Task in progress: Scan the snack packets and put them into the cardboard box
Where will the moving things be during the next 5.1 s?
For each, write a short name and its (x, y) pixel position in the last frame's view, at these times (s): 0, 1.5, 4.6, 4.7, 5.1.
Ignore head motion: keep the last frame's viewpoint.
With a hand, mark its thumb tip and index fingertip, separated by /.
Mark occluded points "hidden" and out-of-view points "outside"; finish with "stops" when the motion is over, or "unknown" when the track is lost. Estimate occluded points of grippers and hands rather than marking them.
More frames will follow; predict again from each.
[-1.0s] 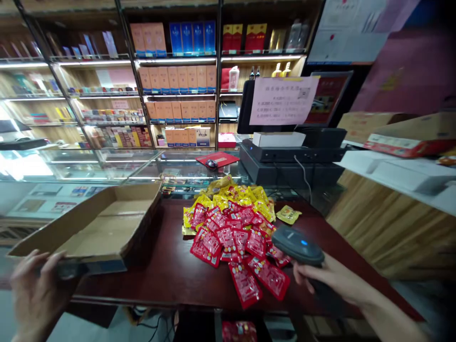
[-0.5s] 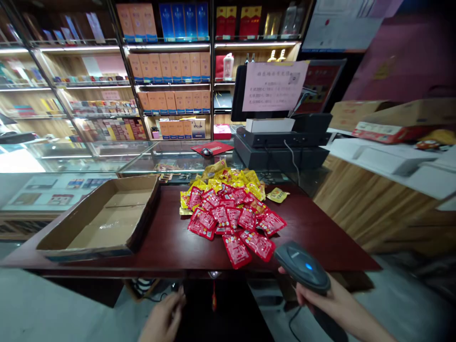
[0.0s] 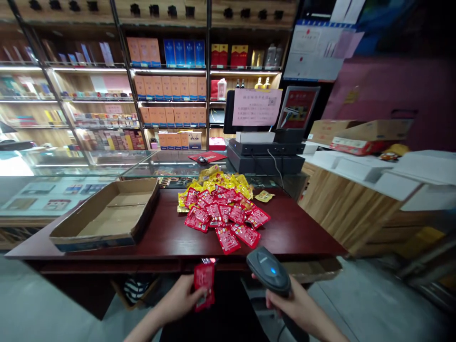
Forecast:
handheld barcode scanner: (269, 272) (225, 224) hidden (244, 213) (248, 199)
red snack packet: (204, 285) (218, 191) (157, 211) stops
left hand: (208, 284)/(206, 284) (224, 202)/(214, 199) (224, 207)/(215, 205) (226, 209)/(218, 206) (225, 213)/(224, 201)
right hand: (263, 288)/(261, 282) (216, 234)/(219, 234) unknown

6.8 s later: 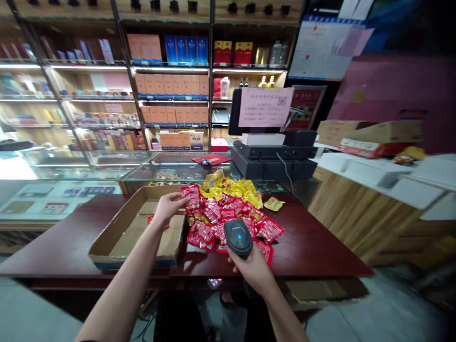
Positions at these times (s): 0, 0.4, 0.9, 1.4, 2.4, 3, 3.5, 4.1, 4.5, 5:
handheld barcode scanner: (238, 238) (243, 238) (263, 246) (258, 234) (246, 205) (219, 198) (217, 205) (224, 194) (231, 188) (239, 180)
red snack packet: (191, 197) (176, 203) (160, 211) stops
red snack packet: hidden hidden (205, 229) (215, 209) (218, 192) (202, 183) (204, 186) (190, 183) (145, 223) (145, 223)
left hand: (193, 199)/(189, 198) (180, 202)/(176, 197) (203, 232)/(213, 228) (223, 209)/(213, 208) (224, 190)/(215, 190) (205, 176)/(199, 179) (208, 181)/(202, 183) (193, 176)/(188, 179) unknown
right hand: (228, 249)/(232, 247) (230, 247)/(234, 247) (250, 255)/(253, 255) unknown

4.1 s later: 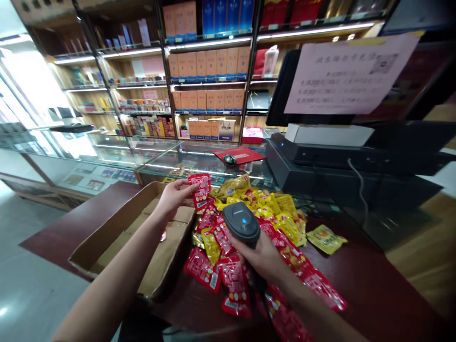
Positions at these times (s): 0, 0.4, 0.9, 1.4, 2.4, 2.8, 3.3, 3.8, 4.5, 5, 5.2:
handheld barcode scanner: (242, 224) (253, 217) (270, 209) (268, 206) (250, 217) (250, 216) (250, 215) (253, 215) (266, 209) (264, 207) (259, 210)
red snack packet: (200, 189) (136, 234) stops
red snack packet: hidden hidden hidden (208, 214) (224, 202) (224, 202) (224, 201) (165, 186) (152, 218) stops
red snack packet: hidden hidden hidden hidden hidden hidden hidden hidden (224, 226) (225, 224) (224, 216)
right hand: (229, 239)/(231, 230) (240, 231)/(242, 238) (255, 222)/(253, 230) (252, 218)/(253, 226) (238, 231)/(241, 238) (239, 231)/(242, 239) (239, 229)/(240, 238) (241, 229)/(242, 238) (252, 222)/(251, 232) (252, 220)/(250, 230) (247, 223)/(246, 232)

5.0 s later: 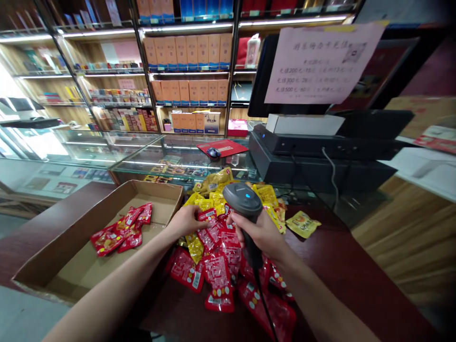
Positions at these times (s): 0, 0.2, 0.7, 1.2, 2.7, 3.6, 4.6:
handheld barcode scanner: (243, 200) (238, 203) (227, 212) (231, 210) (246, 204) (265, 192) (233, 208)
red snack packet: (207, 219) (206, 211) (208, 203) (203, 195) (140, 202) stops
red snack packet: hidden hidden hidden hidden (224, 224) (233, 219) (211, 206)
left hand: (210, 224)/(200, 220) (213, 218)/(204, 213) (210, 205)/(202, 199) (201, 196)/(195, 188) (129, 195)/(125, 188) (228, 222)/(223, 218) (214, 197)/(212, 196)
right hand: (230, 215)/(229, 224) (226, 218)/(226, 228) (217, 228)/(219, 235) (218, 227)/(224, 234) (231, 219)/(230, 228) (251, 205)/(249, 215) (223, 225)/(226, 232)

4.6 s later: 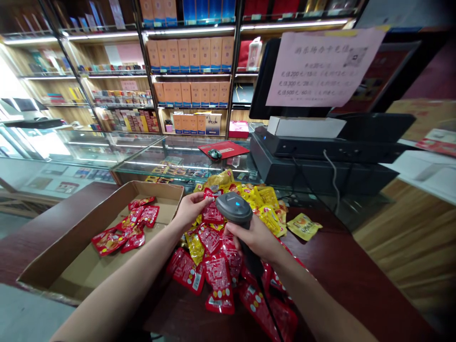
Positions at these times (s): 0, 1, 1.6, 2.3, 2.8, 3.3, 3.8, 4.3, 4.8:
handheld barcode scanner: (234, 209) (237, 209) (239, 209) (258, 197) (270, 192) (263, 195) (239, 208) (235, 212) (234, 212)
red snack packet: (212, 207) (209, 200) (129, 253) stops
red snack packet: hidden hidden hidden (237, 233) (244, 229) (223, 214) (207, 209) (207, 201) (207, 204)
left hand: (215, 198)/(213, 197) (209, 194)/(206, 191) (114, 194)/(114, 191) (221, 202)/(216, 198) (231, 226)/(232, 222) (219, 204)/(214, 205) (212, 212)/(207, 198) stops
right hand: (225, 226)/(227, 234) (224, 225)/(228, 233) (226, 227)/(229, 234) (245, 212)/(244, 223) (257, 205)/(256, 215) (250, 210)/(249, 220) (229, 226)/(231, 234) (226, 231)/(229, 236) (226, 231)/(228, 237)

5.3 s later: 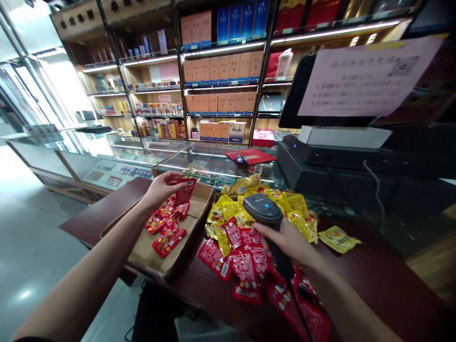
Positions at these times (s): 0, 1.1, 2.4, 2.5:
handheld barcode scanner: (264, 211) (309, 283) (267, 273) (270, 263)
red snack packet: (185, 190) (162, 221) stops
red snack packet: (232, 234) (241, 258) (250, 234) (251, 225)
left hand: (188, 184)/(185, 177) (242, 273)/(245, 250) (255, 245)/(251, 230) (255, 237)/(251, 222)
right hand: (253, 224)/(256, 233) (285, 290)/(279, 300) (243, 281)/(246, 287) (246, 272)/(249, 278)

